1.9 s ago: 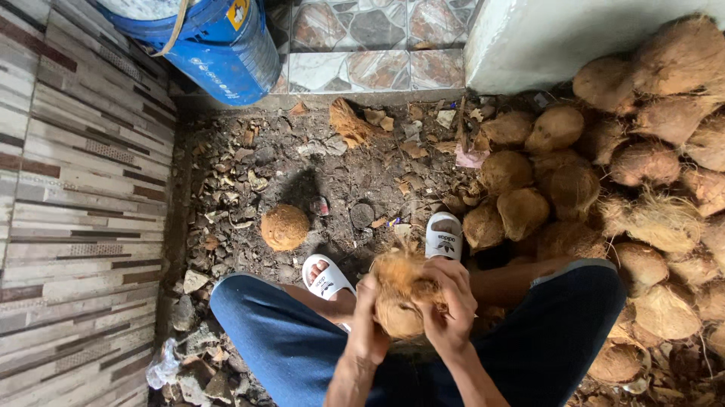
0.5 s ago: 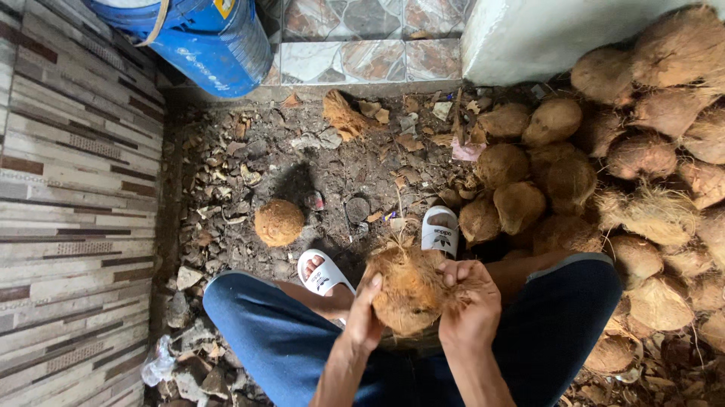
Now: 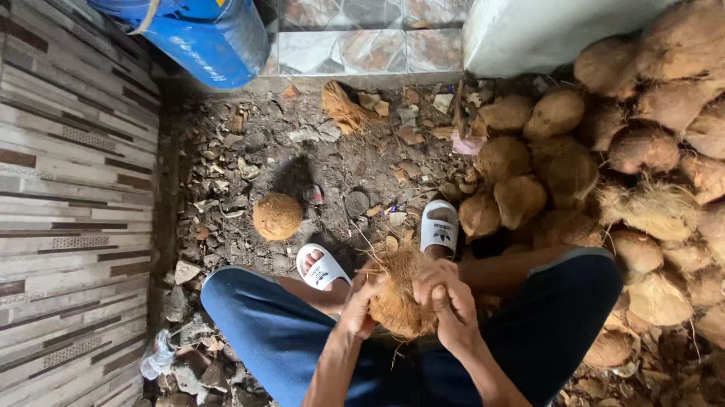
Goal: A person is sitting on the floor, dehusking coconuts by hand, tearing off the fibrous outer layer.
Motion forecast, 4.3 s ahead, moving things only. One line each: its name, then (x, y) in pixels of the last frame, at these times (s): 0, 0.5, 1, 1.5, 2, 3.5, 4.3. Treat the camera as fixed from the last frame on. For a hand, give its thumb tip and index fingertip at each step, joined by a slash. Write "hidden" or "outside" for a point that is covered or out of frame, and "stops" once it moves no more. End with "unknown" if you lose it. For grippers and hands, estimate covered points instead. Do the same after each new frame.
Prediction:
brown fibrous coconut: (401, 300) (412, 296) (403, 305) (413, 305) (409, 311) (414, 317) (424, 321)
strip of coconut husk: (424, 283) (446, 289) (424, 287) (446, 289) (431, 294) (417, 299) (430, 290)
left hand: (384, 284)/(379, 263) (393, 285)/(386, 258) (390, 281)/(399, 272) (395, 287)/(397, 264) (395, 276)/(400, 273) (432, 326)/(417, 273) (430, 305)/(423, 280)
right hand: (442, 296)/(425, 308) (463, 288)/(464, 293) (439, 293)/(424, 301) (468, 288)/(463, 296) (441, 302)/(429, 281) (440, 271)/(434, 293) (461, 260)/(443, 284)

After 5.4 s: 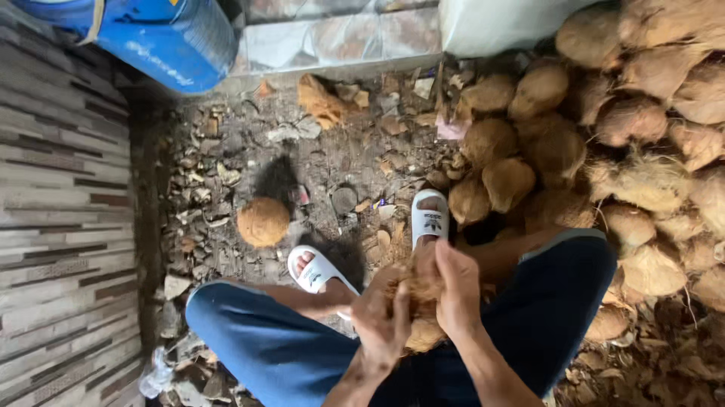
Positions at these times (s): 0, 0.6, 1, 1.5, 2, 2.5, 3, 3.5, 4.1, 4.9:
brown fibrous coconut: (419, 317) (402, 298) (403, 304) (399, 301) (394, 296) (398, 294) (397, 299) (398, 287) (396, 292) (392, 280)
strip of coconut husk: (421, 283) (445, 261) (441, 286) (466, 300) (476, 307) (452, 292) (461, 308) (472, 293) (446, 294) (446, 288)
left hand: (405, 288)/(403, 268) (401, 314)/(341, 252) (409, 303)/(385, 256) (407, 308)/(390, 259) (393, 312)/(387, 252) (394, 286)/(386, 254) (384, 304)/(387, 260) (385, 300)/(381, 252) (390, 299)/(381, 256) (414, 309)/(374, 243)
right hand: (444, 250)/(434, 274) (452, 271)/(445, 267) (421, 308)/(419, 276) (443, 284)/(449, 314) (466, 294)/(469, 322) (433, 318)/(435, 276) (419, 299)/(435, 304) (435, 296)/(440, 291) (403, 290)/(413, 286) (412, 282)/(404, 288)

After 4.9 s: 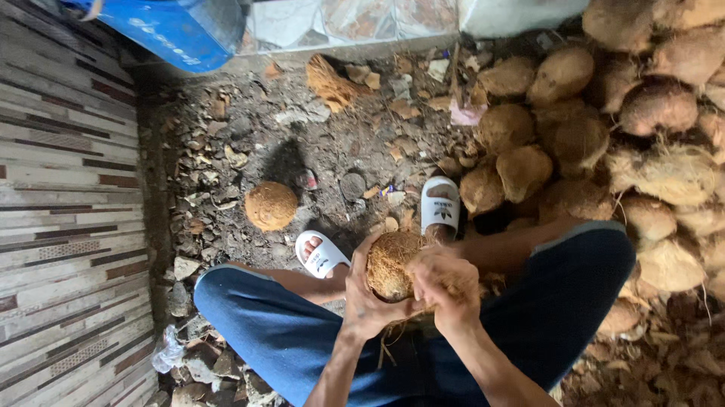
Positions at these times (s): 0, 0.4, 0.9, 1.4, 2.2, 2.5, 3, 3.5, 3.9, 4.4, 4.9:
strip of coconut husk: (453, 285) (480, 292) (428, 282) (475, 285) (422, 261) (463, 268) (485, 275) (445, 254) (469, 282) (495, 286) (479, 269)
left hand: (420, 304)/(379, 236) (414, 316)/(393, 239) (408, 300)/(382, 235) (415, 310)/(392, 240) (409, 291)/(386, 237) (411, 301)/(396, 241) (391, 304)/(388, 242) (406, 296)/(383, 240) (410, 304)/(384, 246) (394, 315)/(388, 244) (423, 303)/(392, 244)
right hand: (419, 278)/(411, 283) (467, 279)/(470, 316) (399, 322)/(407, 253) (430, 290)/(437, 296) (398, 301)/(402, 246) (424, 273)/(428, 262) (462, 274)/(461, 287) (419, 270)/(433, 241) (434, 291)/(428, 266) (458, 301)/(456, 308) (432, 280)/(447, 261)

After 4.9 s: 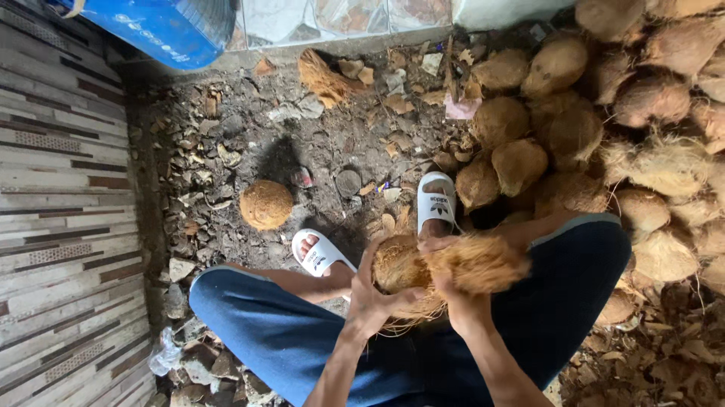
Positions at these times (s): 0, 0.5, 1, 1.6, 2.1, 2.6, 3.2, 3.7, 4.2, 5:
brown fibrous coconut: (403, 280) (404, 276) (398, 278) (404, 277) (397, 273) (400, 271) (401, 283) (388, 275) (391, 277) (375, 259)
strip of coconut husk: (478, 263) (483, 266) (498, 245) (483, 233) (486, 238) (500, 234) (495, 225) (480, 205) (474, 206) (421, 204)
left hand: (423, 298)/(391, 240) (415, 302)/(393, 237) (398, 300)/(386, 241) (388, 285)/(388, 249) (403, 284)/(385, 242) (398, 289)/(382, 233) (395, 289)/(388, 245) (369, 280)/(371, 247) (365, 284)/(381, 251) (366, 262)/(355, 233)
right hand: (432, 275)/(446, 256) (425, 276)/(429, 271) (465, 262)/(466, 266) (424, 270)/(428, 251) (432, 262)/(436, 254) (467, 246)/(460, 262) (439, 252)/(433, 270) (421, 262)/(422, 220) (466, 216)/(459, 232) (418, 227)/(415, 211)

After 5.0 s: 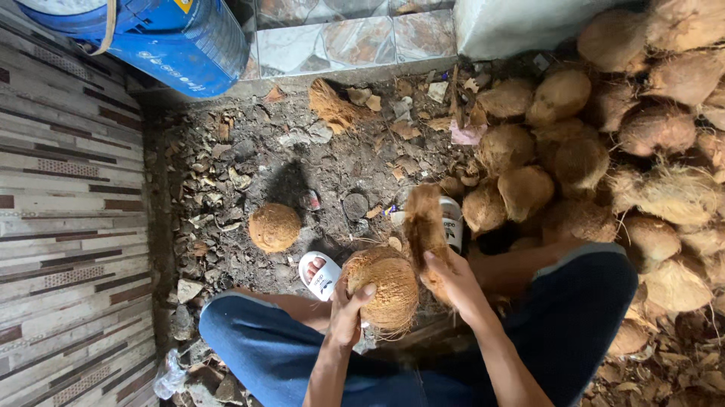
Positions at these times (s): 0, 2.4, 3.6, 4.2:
brown fibrous coconut: (382, 289) (355, 250) (329, 212) (331, 215)
strip of coconut husk: (427, 235) (321, 127) stops
left hand: (373, 293)/(362, 262) (350, 257)/(349, 254) (335, 226)/(326, 202) (341, 223)/(320, 199)
right hand: (425, 259)/(421, 241) (358, 207)/(358, 221) (346, 211)/(348, 219) (342, 224)/(350, 224)

